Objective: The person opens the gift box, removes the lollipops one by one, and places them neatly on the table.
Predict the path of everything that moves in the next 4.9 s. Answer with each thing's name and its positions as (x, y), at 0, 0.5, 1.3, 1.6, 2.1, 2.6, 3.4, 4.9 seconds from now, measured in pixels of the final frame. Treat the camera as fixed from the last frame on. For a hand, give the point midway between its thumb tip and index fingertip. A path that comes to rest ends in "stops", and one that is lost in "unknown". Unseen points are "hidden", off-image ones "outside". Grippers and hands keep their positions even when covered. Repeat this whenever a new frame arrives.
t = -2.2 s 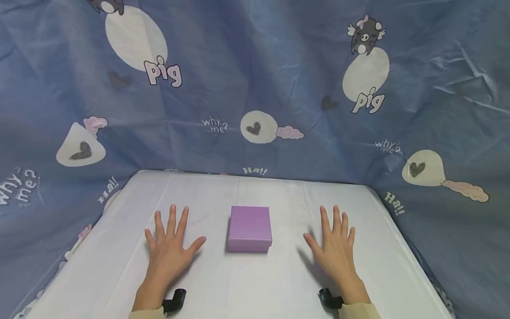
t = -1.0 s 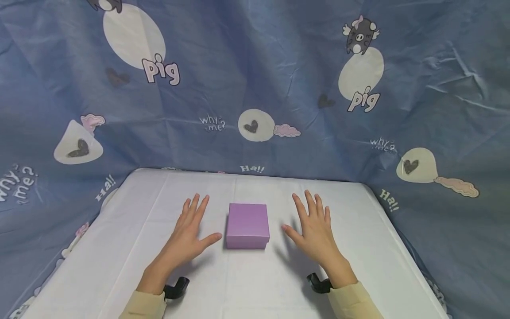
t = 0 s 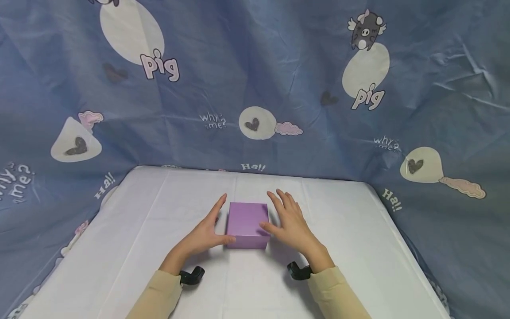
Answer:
purple gift box lid: (248, 221) (248, 221) (247, 220) (248, 221) (248, 222) (248, 221) (250, 216) (241, 194)
left hand: (226, 216) (229, 217) (228, 223) stops
right hand: (259, 207) (252, 215) (244, 224) (243, 226) (243, 227) (244, 227) (245, 222) (237, 199)

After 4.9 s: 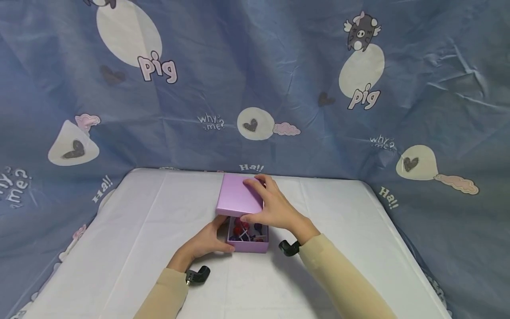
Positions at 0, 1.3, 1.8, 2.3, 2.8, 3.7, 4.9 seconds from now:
purple gift box lid: (241, 195) (212, 187) (203, 191) (200, 199) (186, 198) (192, 259) (193, 272)
left hand: (230, 227) (183, 193) (181, 192) (180, 199) (167, 195) (167, 194) (173, 249)
right hand: (238, 200) (209, 191) (201, 195) (198, 203) (200, 199) (187, 203) (192, 263)

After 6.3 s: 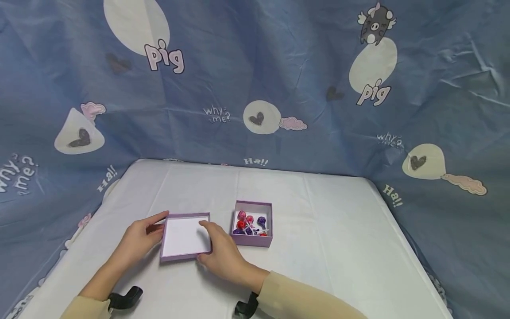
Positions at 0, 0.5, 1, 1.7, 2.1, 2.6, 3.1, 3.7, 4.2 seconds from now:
purple gift box lid: (186, 237) (184, 224) stops
left hand: (161, 222) (163, 206) (163, 204) (183, 192) (211, 199) (231, 212) (234, 216) stops
right hand: (195, 238) (191, 227) (189, 221) (196, 213) (226, 200) (241, 210) (241, 223) (241, 228) (240, 228)

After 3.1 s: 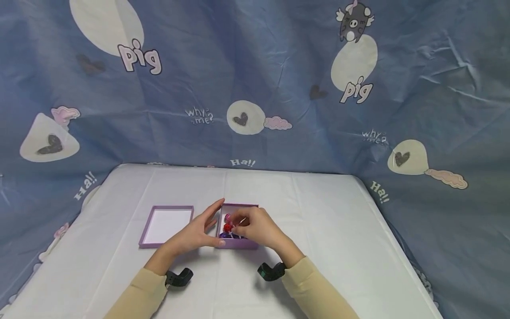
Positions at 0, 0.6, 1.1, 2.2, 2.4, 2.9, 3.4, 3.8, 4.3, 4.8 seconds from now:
purple lollipop: (225, 236) (225, 236) (225, 236) (227, 227) (232, 219) (243, 211) (256, 206) (265, 205) (271, 207) (272, 207)
right hand: (226, 227) (227, 232) (226, 232) (230, 220) (236, 213) (247, 205) (261, 201) (269, 199) (274, 203) (274, 204)

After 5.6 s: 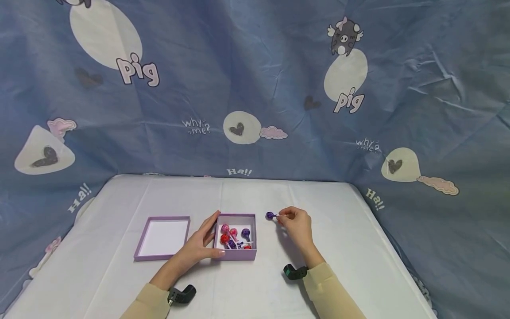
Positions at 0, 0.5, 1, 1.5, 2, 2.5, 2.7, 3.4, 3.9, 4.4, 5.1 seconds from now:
right hand: (273, 215) (276, 220) (274, 224) (270, 228) (268, 228) (268, 227) (270, 222) (259, 214) (242, 219) (226, 232) (220, 241)

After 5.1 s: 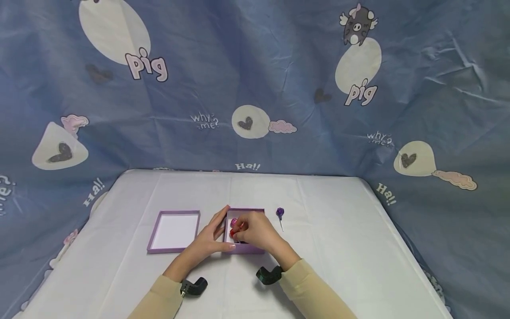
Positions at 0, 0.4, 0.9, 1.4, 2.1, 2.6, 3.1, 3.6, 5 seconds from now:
red lollipop: (233, 233) (233, 233) (231, 234) (233, 230) (235, 225) (237, 220) (241, 214) (246, 209) (280, 197)
right hand: (229, 235) (229, 237) (229, 237) (233, 231) (236, 228) (240, 225) (243, 221) (247, 218) (280, 205)

